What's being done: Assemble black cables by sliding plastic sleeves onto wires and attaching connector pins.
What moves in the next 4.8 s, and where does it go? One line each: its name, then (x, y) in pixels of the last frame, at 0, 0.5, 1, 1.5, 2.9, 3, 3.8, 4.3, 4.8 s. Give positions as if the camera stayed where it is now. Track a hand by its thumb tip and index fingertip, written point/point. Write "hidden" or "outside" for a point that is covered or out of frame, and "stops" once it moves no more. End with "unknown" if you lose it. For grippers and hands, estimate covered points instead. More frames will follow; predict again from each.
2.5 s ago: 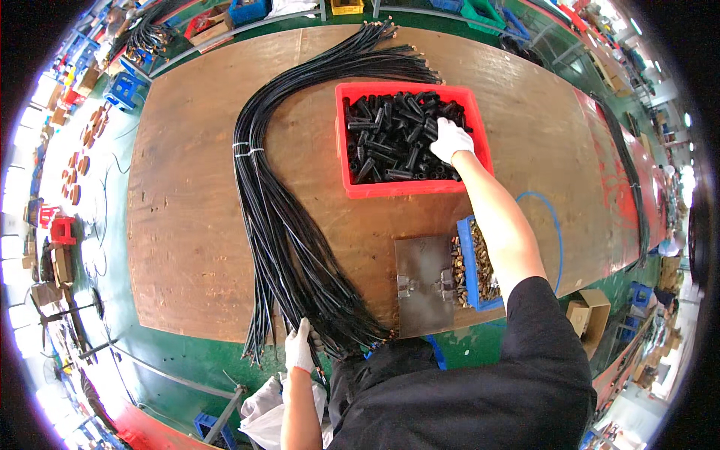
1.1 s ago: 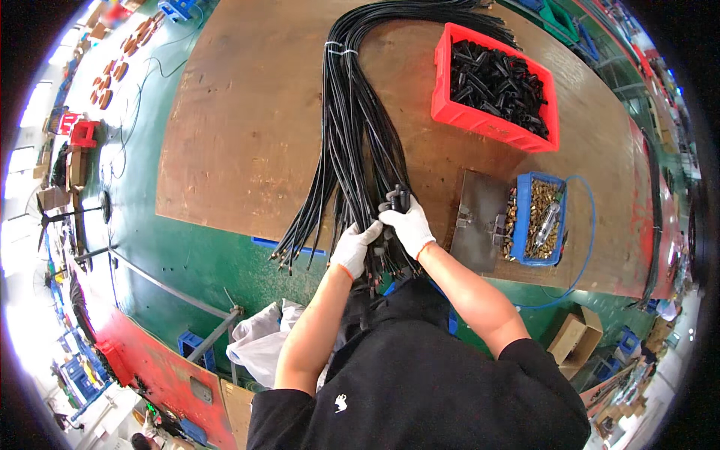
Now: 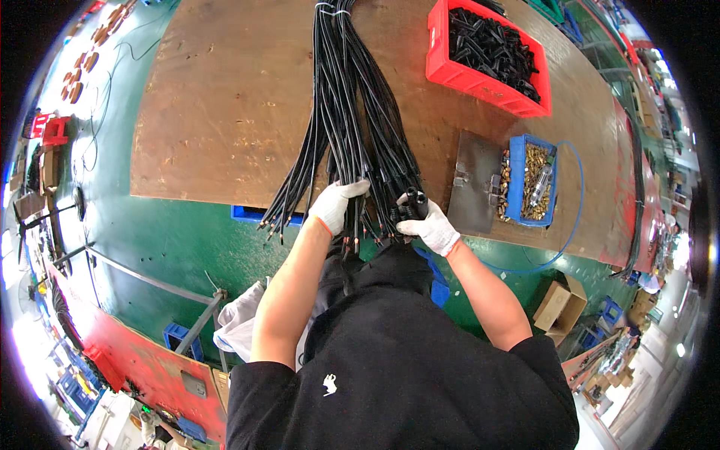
handful of black plastic sleeves: (413, 206) (432, 234) (426, 238) (419, 234) (390, 143) (391, 150) (402, 197) (425, 230) (415, 218)
bundle of long black cables: (347, 96) (347, 106) stops
right hand: (400, 227)/(400, 205) (423, 255)/(421, 227) (419, 262)/(416, 235) (409, 253)/(408, 228) (372, 149)/(380, 140) (374, 155)/(383, 146) (387, 216)/(390, 201) (410, 253)/(412, 234) (396, 238)/(399, 222)

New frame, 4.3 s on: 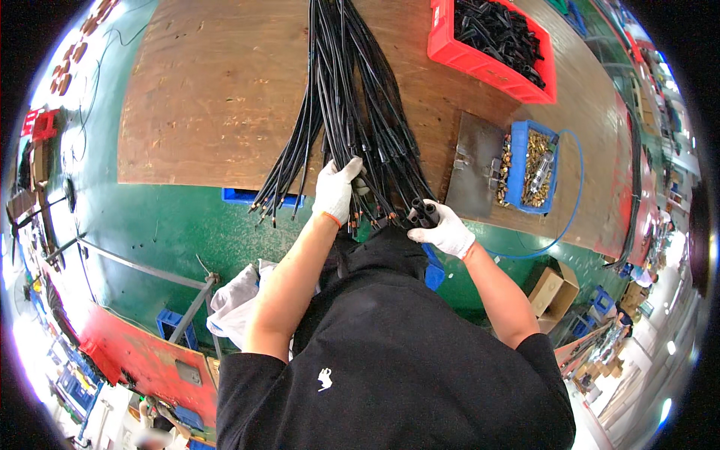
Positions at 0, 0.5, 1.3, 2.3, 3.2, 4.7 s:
handful of black plastic sleeves: (424, 213) (414, 200) (386, 149) (415, 203) (369, 137) (429, 203)
left hand: (358, 159)/(357, 164) (371, 161)/(368, 160) (342, 161)/(349, 164) (369, 156)/(368, 157) (349, 158)/(348, 164) (360, 147)/(363, 152)
right hand: (409, 237)/(411, 217) (394, 221)/(397, 204) (367, 166)/(371, 154) (400, 225)/(399, 209) (350, 155)/(363, 147) (416, 218)/(412, 209)

